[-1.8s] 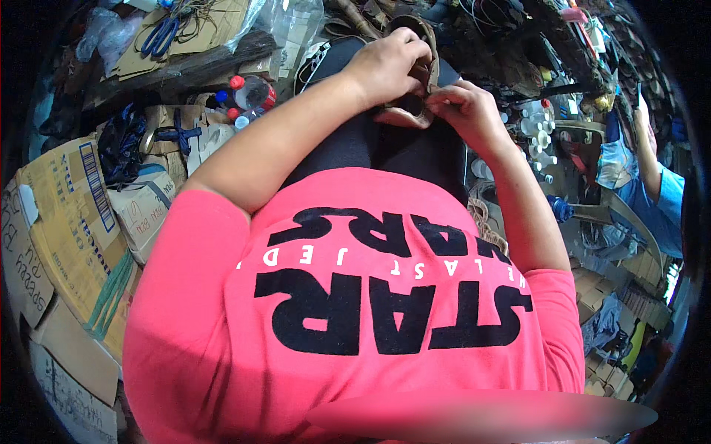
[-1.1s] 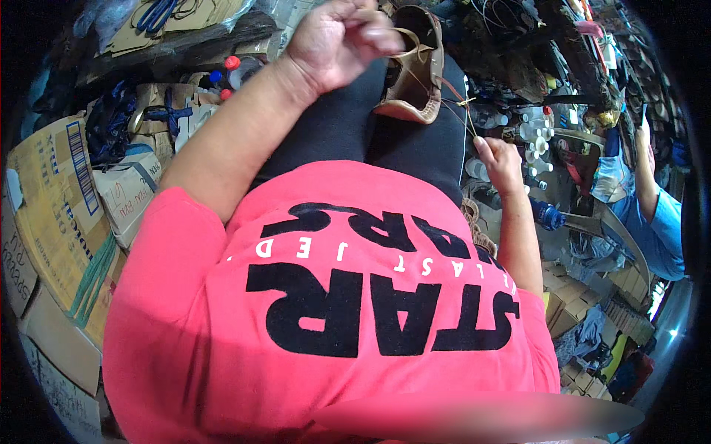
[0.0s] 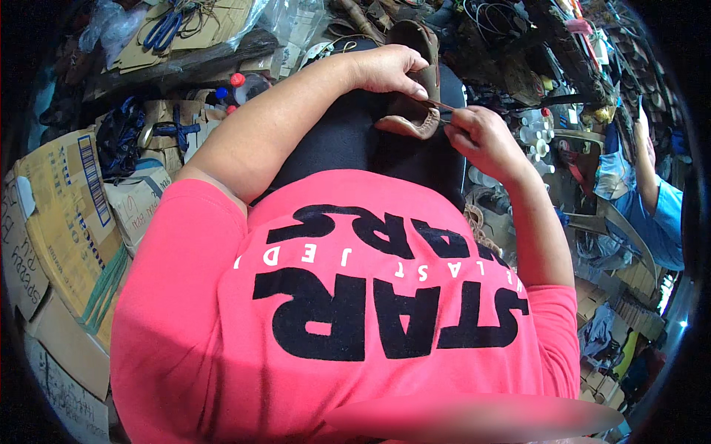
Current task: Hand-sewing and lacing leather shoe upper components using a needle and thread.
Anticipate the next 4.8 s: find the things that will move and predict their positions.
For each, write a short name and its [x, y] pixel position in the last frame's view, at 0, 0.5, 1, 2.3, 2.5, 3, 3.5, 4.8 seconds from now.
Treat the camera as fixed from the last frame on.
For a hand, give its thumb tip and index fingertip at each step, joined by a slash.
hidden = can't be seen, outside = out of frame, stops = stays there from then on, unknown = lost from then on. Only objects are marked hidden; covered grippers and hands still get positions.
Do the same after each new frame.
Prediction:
needle and tan thread: [444, 119] [444, 108] [442, 108] [415, 97] [423, 95] [428, 95] [428, 96] [437, 104]
left hand: [419, 98]/[420, 87] [426, 99]/[423, 88] [412, 100]/[421, 91] [390, 92]/[406, 88] [396, 92]/[405, 86] [399, 88]/[414, 86] [400, 90]/[415, 87] [408, 100]/[411, 87]
right hand: [452, 135]/[458, 131] [462, 128]/[452, 113] [462, 120]/[451, 108] [457, 117]/[447, 103] [459, 115]/[447, 101] [461, 107]/[446, 98] [461, 111]/[445, 97] [445, 114]/[437, 99]

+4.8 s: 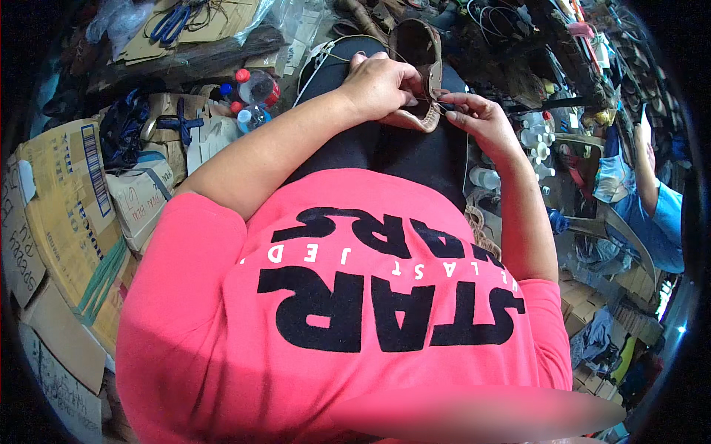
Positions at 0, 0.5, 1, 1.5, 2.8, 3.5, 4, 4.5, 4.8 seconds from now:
needle and tan thread: [440, 104] [430, 108] [451, 117] [433, 107] [446, 107] [432, 103] [442, 105] [453, 108] [461, 110]
left hand: [411, 100]/[415, 88] [415, 105]/[421, 96] [410, 100]/[412, 96] [406, 100]/[407, 98] [393, 82]/[403, 54] [422, 100]/[433, 96] [413, 103]/[420, 96] [414, 91]/[423, 80] [367, 111]/[363, 99]
right hand: [448, 114]/[440, 100] [436, 111]/[440, 110] [466, 124]/[470, 123] [451, 108]/[450, 101] [466, 117]/[464, 108] [451, 116]/[446, 108] [449, 109]/[441, 107] [441, 105]/[434, 99] [501, 126]/[492, 123]

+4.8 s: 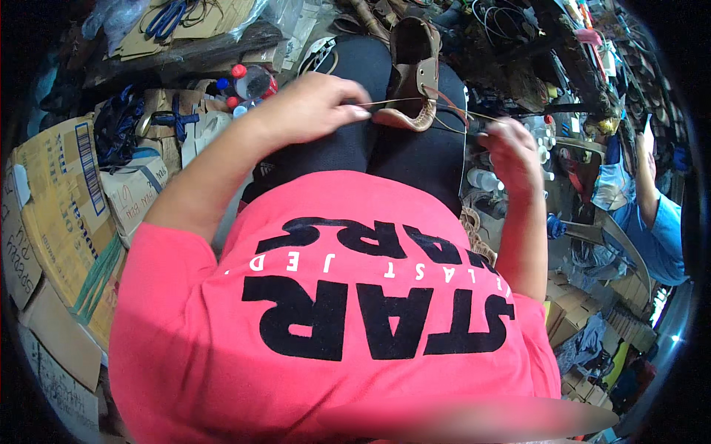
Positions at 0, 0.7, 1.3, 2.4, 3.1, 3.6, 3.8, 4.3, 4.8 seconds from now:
brown leather shoe upper: [413, 75] [413, 76] [426, 85] [417, 84] [422, 92] [426, 92] stops
needle and tan thread: [461, 113] [469, 130] [435, 120] [440, 117] [454, 111] [451, 113] [451, 115] [454, 117] [456, 119]
left hand: [364, 112]/[361, 98] [307, 5]/[304, 32] [427, 105]/[426, 90] [415, 101]/[417, 91] [438, 102]/[444, 96] [443, 103]/[451, 103] [445, 104]/[453, 104] [448, 108]/[455, 106] [450, 109]/[457, 107]
right hand: [502, 132]/[493, 128] [481, 157]/[485, 164] [448, 125]/[459, 123] [459, 132]/[449, 116] [480, 128]/[464, 113] [483, 135]/[468, 118] stops

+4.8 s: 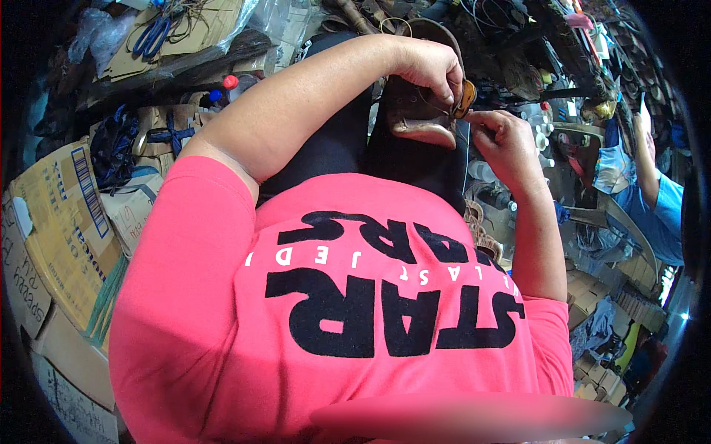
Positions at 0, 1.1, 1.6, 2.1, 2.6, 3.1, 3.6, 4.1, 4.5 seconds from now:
brown leather shoe upper: [424, 92] [427, 94] [427, 94] [416, 89] [407, 77] [414, 77] stops
needle and tan thread: [452, 114] [454, 119] [456, 119] [434, 109] [354, 52] [407, 91] [405, 97] [415, 95] [417, 95]
left hand: [445, 105]/[453, 102] [448, 113]/[455, 109] [451, 111]/[454, 107] [425, 91]/[436, 83] outside [387, 96]/[389, 90] [380, 103]/[387, 97] [393, 88]/[402, 84] [395, 92]/[407, 88]
right hand: [479, 132]/[469, 115] [478, 135]/[467, 121] [471, 131]/[466, 120] [444, 117]/[444, 108] [448, 103]/[430, 70] [449, 109]/[448, 74] [446, 110]/[449, 76] [449, 104]/[446, 71] [447, 102]/[448, 72]

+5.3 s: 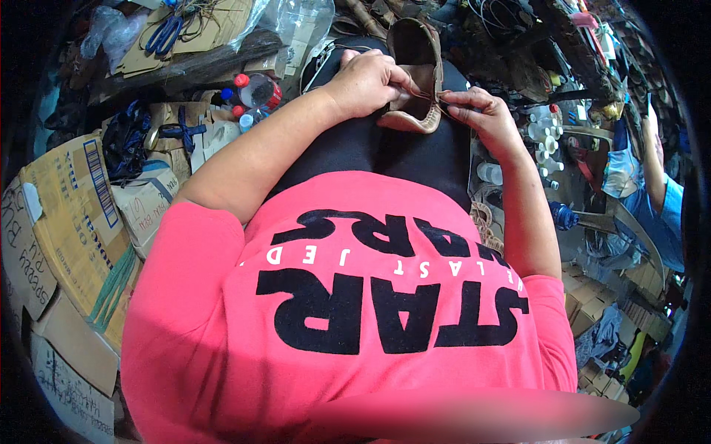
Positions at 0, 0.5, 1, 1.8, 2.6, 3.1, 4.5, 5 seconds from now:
needle and tan thread: [431, 99] [433, 98] [436, 101] [449, 109] [435, 100] [496, 78] [440, 99] [444, 100]
left hand: [400, 95]/[412, 89] [409, 86]/[421, 81] [420, 96]/[421, 85] [408, 94]/[411, 88] [403, 95]/[415, 91] [346, 64]/[344, 66] [424, 91]/[419, 64] [420, 94]/[431, 78]
right hand: [451, 111]/[445, 97] [447, 111]/[441, 96] [441, 103]/[438, 93] [458, 117]/[461, 115] [457, 102]/[450, 97] [544, 84]/[533, 81] [455, 105]/[451, 97] [451, 107]/[451, 99]

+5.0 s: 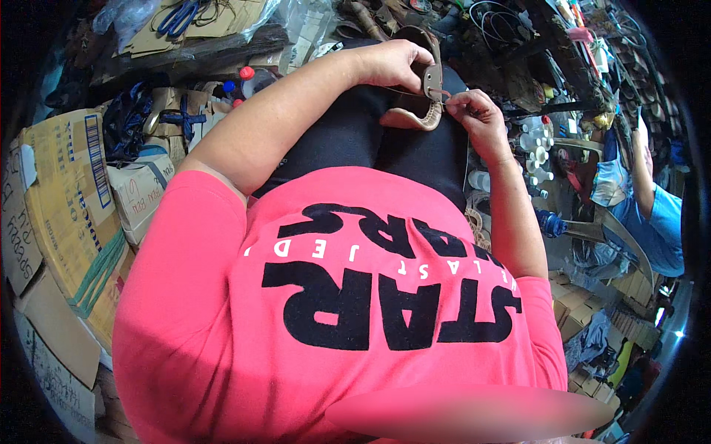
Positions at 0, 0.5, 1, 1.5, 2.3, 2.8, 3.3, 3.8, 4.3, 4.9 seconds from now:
needle and tan thread: [442, 103] [437, 103] [395, 92] [465, 109] [469, 133] [466, 136] [437, 114] [462, 121] [446, 113] [465, 95]
left hand: [421, 96]/[431, 82] [426, 93]/[438, 90] [415, 94]/[430, 92] [395, 97]/[403, 73] [341, 6]/[330, 29] [423, 96]/[419, 73] [418, 103]/[416, 93] [425, 95]/[414, 58] [424, 102]/[422, 85] [417, 100]/[412, 73]
right hand: [449, 110]/[449, 103] [446, 117]/[445, 106] [449, 100]/[442, 99] [495, 116]/[488, 120] [474, 172]/[476, 182] [508, 163]/[498, 160] [448, 118]/[449, 114] [480, 140]/[477, 131] [451, 123]/[459, 123] [474, 92]/[473, 95]

